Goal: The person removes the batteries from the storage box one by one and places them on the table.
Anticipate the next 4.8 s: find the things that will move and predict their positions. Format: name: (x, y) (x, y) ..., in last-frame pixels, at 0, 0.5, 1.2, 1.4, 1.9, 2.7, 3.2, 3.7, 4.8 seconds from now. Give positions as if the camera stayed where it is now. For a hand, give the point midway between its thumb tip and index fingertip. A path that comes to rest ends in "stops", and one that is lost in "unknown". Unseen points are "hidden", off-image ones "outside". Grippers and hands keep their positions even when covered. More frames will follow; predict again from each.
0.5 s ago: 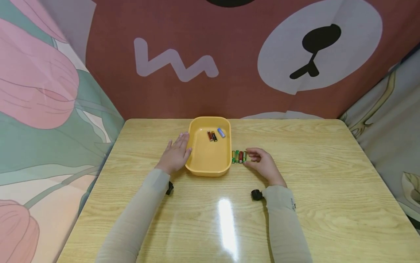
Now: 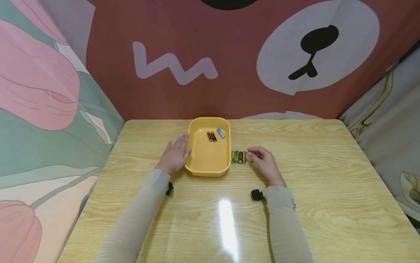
right hand: (250, 152) (249, 145) (239, 136) (235, 133) (224, 124) (209, 123) (207, 127) (208, 133) (209, 136)

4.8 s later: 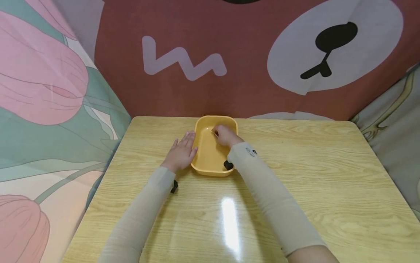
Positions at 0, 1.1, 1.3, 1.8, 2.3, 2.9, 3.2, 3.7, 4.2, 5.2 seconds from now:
red battery: (216, 134) (215, 133) (214, 132) (212, 129) (212, 127) (218, 126) (222, 126) (227, 129) (236, 132) (252, 140)
right hand: (215, 135) (216, 137) (214, 134) (212, 130) (212, 127) (219, 125) (222, 125) (228, 128) (237, 130) (253, 140)

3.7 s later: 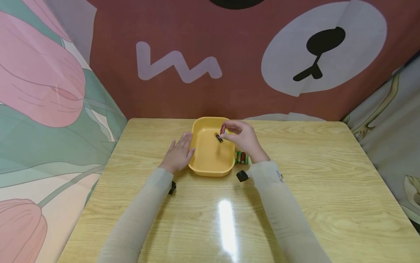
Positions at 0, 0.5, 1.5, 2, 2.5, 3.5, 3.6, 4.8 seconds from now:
red battery: (222, 129) (231, 132) (247, 140) (252, 146) (253, 150) (251, 158) stops
right hand: (224, 129) (232, 131) (248, 140) (254, 145) (255, 150) (252, 158) stops

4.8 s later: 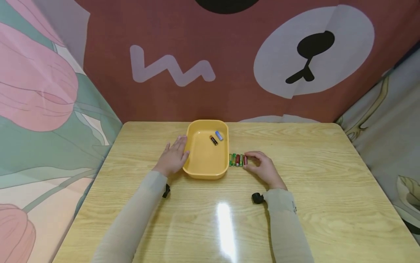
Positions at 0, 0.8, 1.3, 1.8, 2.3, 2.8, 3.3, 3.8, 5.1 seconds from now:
right hand: (246, 160) (251, 155) (250, 151) (246, 145) (237, 139) (231, 129) (222, 129) (214, 130) (214, 132)

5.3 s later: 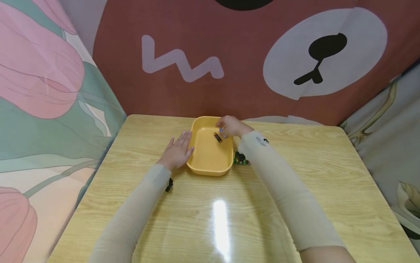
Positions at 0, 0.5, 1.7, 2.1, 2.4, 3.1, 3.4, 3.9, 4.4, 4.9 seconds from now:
black battery: (218, 137) (218, 137) (217, 138) (216, 139) (214, 138) (211, 132) (212, 131) (213, 132) (217, 133) (222, 137)
right hand: (220, 130) (217, 135) (219, 139) (218, 141) (215, 139) (213, 133) (213, 132) (215, 132) (219, 133) (224, 138)

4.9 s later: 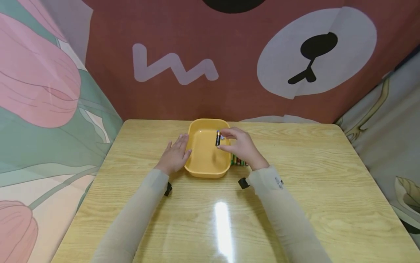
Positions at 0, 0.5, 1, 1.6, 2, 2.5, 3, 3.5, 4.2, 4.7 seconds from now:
black battery: (218, 139) (223, 144) (237, 145) (248, 151) (250, 154) (251, 157) stops
right hand: (219, 139) (225, 144) (239, 144) (251, 151) (253, 154) stops

